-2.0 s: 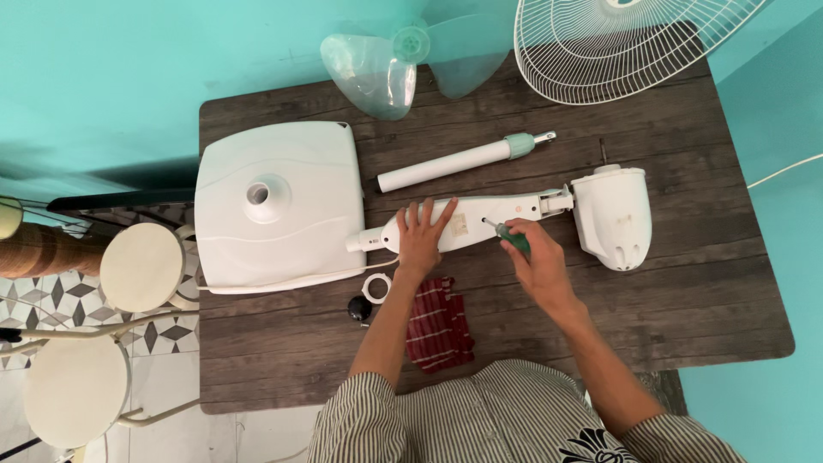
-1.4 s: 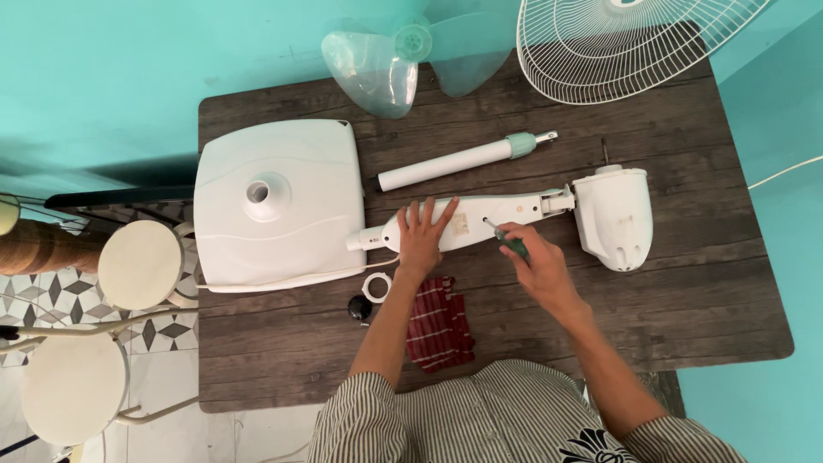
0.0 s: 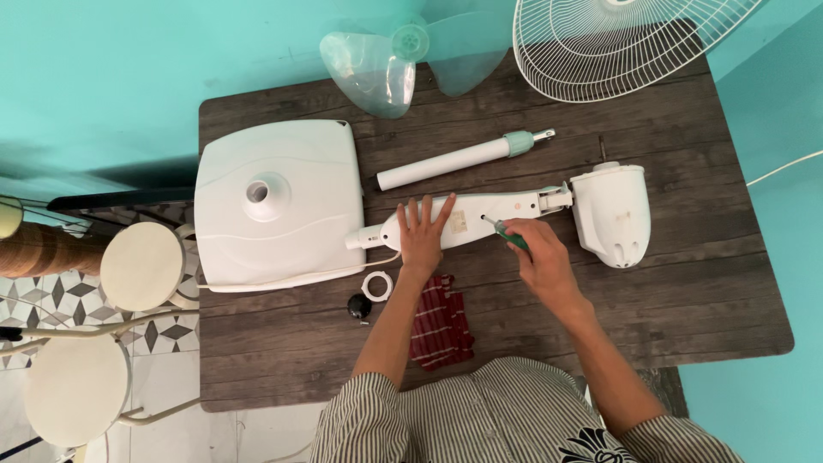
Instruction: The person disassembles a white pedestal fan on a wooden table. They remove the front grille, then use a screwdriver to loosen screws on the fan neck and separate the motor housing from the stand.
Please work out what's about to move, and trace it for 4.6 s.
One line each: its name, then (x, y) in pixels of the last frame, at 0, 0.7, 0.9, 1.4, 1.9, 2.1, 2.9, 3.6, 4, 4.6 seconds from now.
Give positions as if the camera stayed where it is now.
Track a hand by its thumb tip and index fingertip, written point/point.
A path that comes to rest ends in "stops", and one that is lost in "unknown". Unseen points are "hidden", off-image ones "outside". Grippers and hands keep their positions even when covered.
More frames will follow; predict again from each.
right hand: (510, 244)/(509, 228) (506, 242)/(509, 217) (504, 241)/(513, 213) (505, 239)/(516, 225) (498, 244)/(505, 228) (500, 242)/(510, 227) (500, 246)/(508, 228) (499, 231)/(520, 231) (499, 236)/(516, 226) (506, 242)/(508, 226)

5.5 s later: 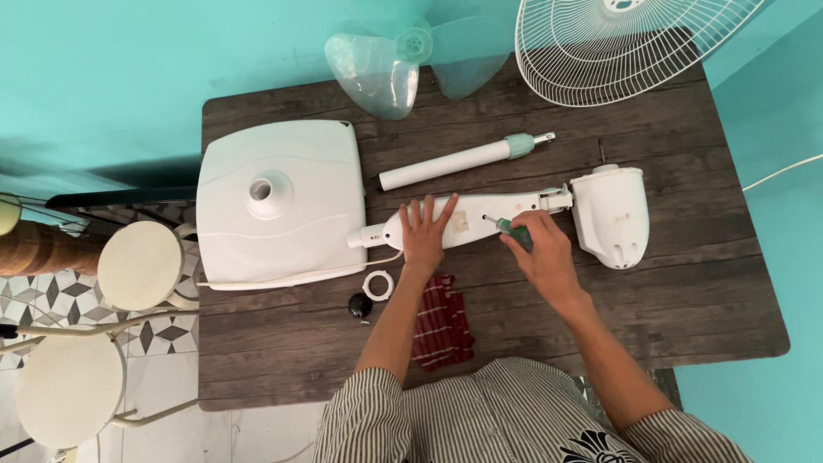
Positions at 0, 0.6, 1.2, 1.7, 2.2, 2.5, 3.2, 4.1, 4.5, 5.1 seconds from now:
left hand: (431, 241)/(454, 194) (431, 241)/(455, 194) (430, 239)/(453, 193) (462, 257)/(454, 195) stops
right hand: (505, 237)/(516, 222) (503, 245)/(498, 232) (507, 242)/(515, 228) (515, 244)/(525, 232) (510, 239)/(526, 226) (503, 240)/(523, 232) (505, 237)/(517, 225) (511, 249)/(503, 234) (500, 240)/(510, 223) (510, 240)/(509, 225)

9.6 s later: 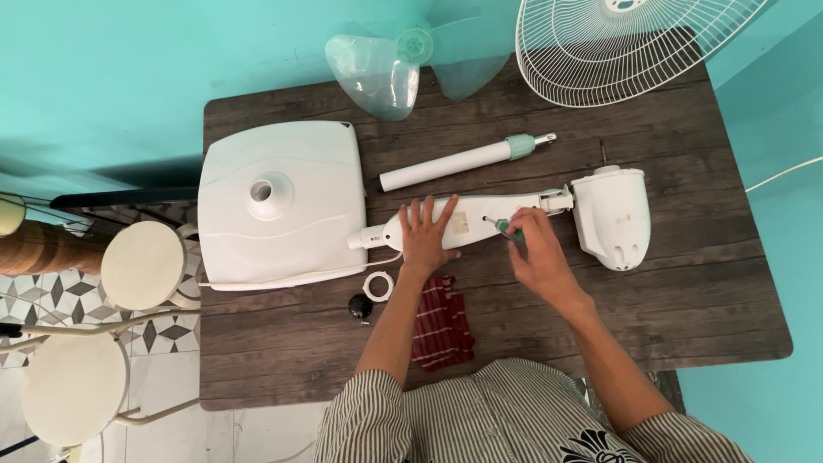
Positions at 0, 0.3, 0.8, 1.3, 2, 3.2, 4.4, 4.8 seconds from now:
right hand: (511, 245)/(512, 231) (506, 244)/(505, 227) (511, 246)/(508, 230) (503, 239)/(515, 223) (503, 246)/(505, 230) (521, 254)/(499, 231) (494, 239)/(511, 235) (496, 236)/(513, 232)

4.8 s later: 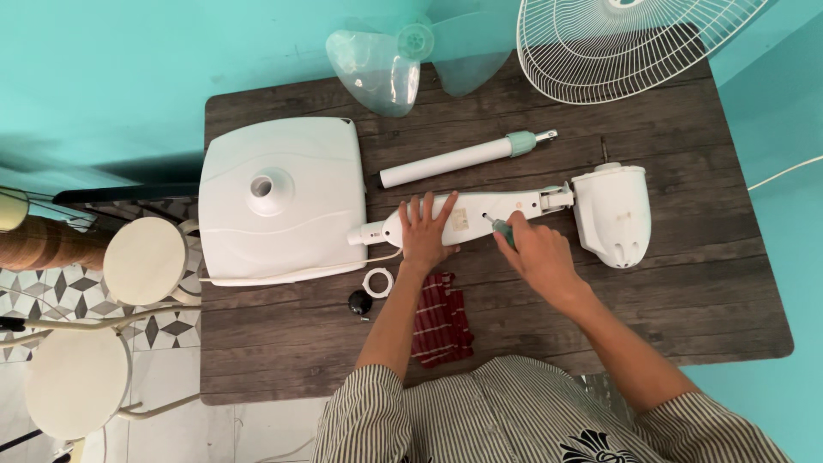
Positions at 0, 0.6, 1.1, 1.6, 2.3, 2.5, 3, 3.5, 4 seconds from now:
right hand: (498, 235)/(515, 230) (502, 238)/(506, 223) (507, 236)/(498, 220) (493, 238)/(507, 220) (497, 235)/(508, 218) (501, 239)/(504, 219) (507, 246)/(499, 228) (492, 240)/(506, 219) (503, 242)/(496, 223)

